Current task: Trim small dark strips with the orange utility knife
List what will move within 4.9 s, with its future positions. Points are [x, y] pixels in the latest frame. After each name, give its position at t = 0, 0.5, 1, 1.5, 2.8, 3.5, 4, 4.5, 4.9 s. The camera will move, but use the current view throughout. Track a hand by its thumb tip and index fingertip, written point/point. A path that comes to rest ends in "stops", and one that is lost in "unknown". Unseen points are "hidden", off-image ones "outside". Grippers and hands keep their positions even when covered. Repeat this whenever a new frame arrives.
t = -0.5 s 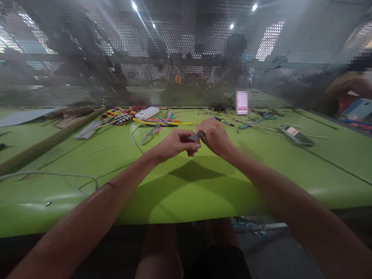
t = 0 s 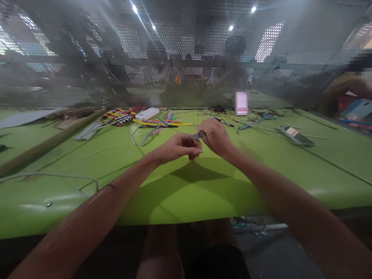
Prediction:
orange utility knife: [203, 135] [204, 133] [205, 131] [209, 125] [243, 110] [212, 135] [214, 133] [218, 129] [220, 126]
left hand: [205, 155]/[199, 152] [206, 160]/[200, 160] [205, 159]/[200, 159] [197, 140]/[193, 142] [199, 147]/[195, 148] [197, 147]/[196, 146] [198, 151]/[196, 150] [197, 151]/[195, 152] [195, 151]/[193, 151]
right hand: [199, 130]/[204, 139] [201, 131]/[203, 138] [202, 129]/[205, 135] [198, 125]/[198, 127] [236, 100]/[223, 106] [193, 142]/[196, 142] [195, 137]/[202, 137] [199, 129]/[208, 131] [203, 125]/[211, 127]

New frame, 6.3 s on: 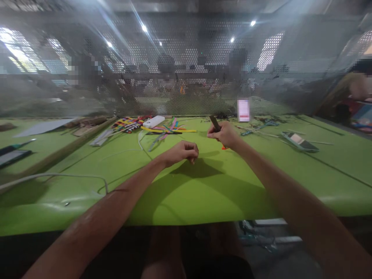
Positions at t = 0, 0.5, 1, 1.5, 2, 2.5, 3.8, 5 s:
orange utility knife: [219, 131] [219, 138] [216, 132] [211, 135] [208, 137] [210, 136] [213, 134] [206, 139]
left hand: [198, 157]/[196, 158] [196, 152]/[196, 153] [199, 152]/[196, 154] [198, 154]/[196, 155] [197, 151]/[195, 153] [196, 142]/[196, 149] [197, 145]/[193, 154] [198, 147]/[192, 153]
right hand: [204, 135]/[210, 135] [202, 139]/[203, 137] [199, 128]/[214, 136] [197, 133]/[210, 140] [195, 136]/[209, 141] [197, 136]/[209, 143] [197, 136]/[211, 140] [193, 139]/[205, 144]

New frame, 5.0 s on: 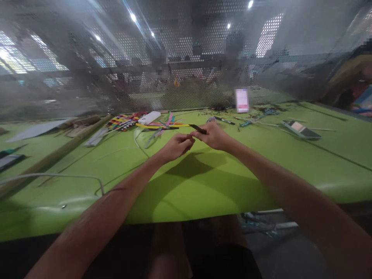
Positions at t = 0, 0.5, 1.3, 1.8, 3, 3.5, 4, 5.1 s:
orange utility knife: [203, 133] [207, 133] [205, 130] [214, 122] [223, 122] [213, 130] [212, 134] [219, 129]
left hand: [195, 141]/[190, 148] [192, 143]/[187, 150] [195, 139]/[193, 147] [193, 139]/[190, 148] [194, 139]/[192, 147] [200, 140]/[198, 147] [197, 135]/[194, 134] [189, 127]/[183, 131]
right hand: [190, 133]/[203, 138] [196, 132]/[208, 135] [194, 134]/[197, 136] [204, 124]/[207, 127] [204, 125]/[211, 126] [195, 135]/[199, 135] [197, 140]/[200, 142] [203, 135]/[207, 134]

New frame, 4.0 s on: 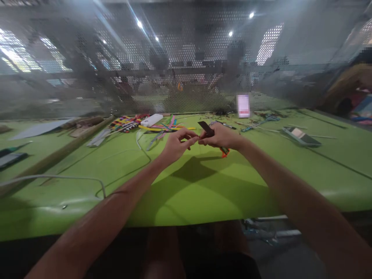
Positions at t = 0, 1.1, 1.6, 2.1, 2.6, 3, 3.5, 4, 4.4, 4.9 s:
orange utility knife: [214, 138] [220, 134] [221, 132] [216, 136] [214, 135] [210, 135] [208, 135] [209, 129] [208, 136] [204, 139]
left hand: [199, 138]/[196, 138] [191, 131]/[185, 134] [186, 127]/[185, 127] [198, 144]/[198, 143] [194, 145]/[194, 143] [195, 144]/[193, 146] [199, 145]/[195, 148] [199, 145]/[195, 147] [198, 136]/[196, 140] [201, 139]/[199, 143]
right hand: [199, 144]/[202, 145] [205, 139]/[209, 138] [209, 140]/[211, 139] [209, 143]/[211, 145] [210, 143]/[211, 145] [212, 138]/[211, 142] [210, 136]/[210, 139] [205, 130]/[202, 126] [204, 130]/[206, 137] [200, 133]/[203, 140]

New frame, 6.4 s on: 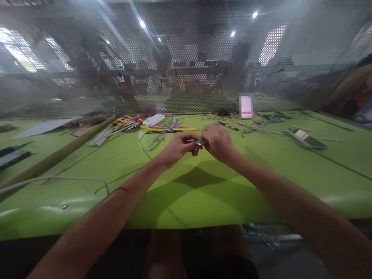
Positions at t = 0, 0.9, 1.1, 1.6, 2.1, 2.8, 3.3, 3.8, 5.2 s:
orange utility knife: [204, 142] [204, 142] [204, 141] [206, 139] [208, 136] [213, 132] [205, 140] [205, 141] [208, 138]
small thin dark strip: [201, 139] [201, 139] [201, 138] [205, 144] [208, 149] [202, 136] stops
left hand: [207, 144]/[201, 145] [205, 144]/[202, 145] [207, 146]/[202, 148] [209, 149]/[203, 152] [211, 156]/[208, 157] [204, 138]/[199, 140] [208, 141]/[202, 144] [208, 142]/[204, 145] [204, 140]/[199, 141]
right hand: [200, 137]/[203, 143] [200, 138]/[204, 145] [199, 139]/[204, 145] [199, 136]/[208, 144] [202, 132]/[209, 140] [206, 128]/[213, 138] [203, 138]/[206, 146] [202, 139]/[207, 145] [202, 135]/[206, 143]

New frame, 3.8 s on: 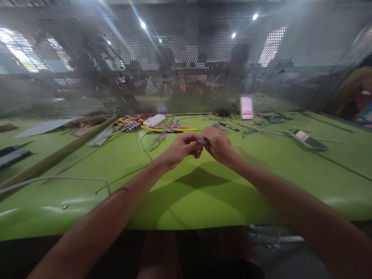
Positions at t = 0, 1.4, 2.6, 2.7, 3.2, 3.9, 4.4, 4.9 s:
left hand: [209, 143]/[205, 145] [205, 140]/[200, 141] [209, 146]/[202, 144] [209, 146]/[202, 145] [211, 147]/[202, 146] [209, 147]/[204, 146] [207, 148]/[204, 148] [206, 152]/[203, 154]

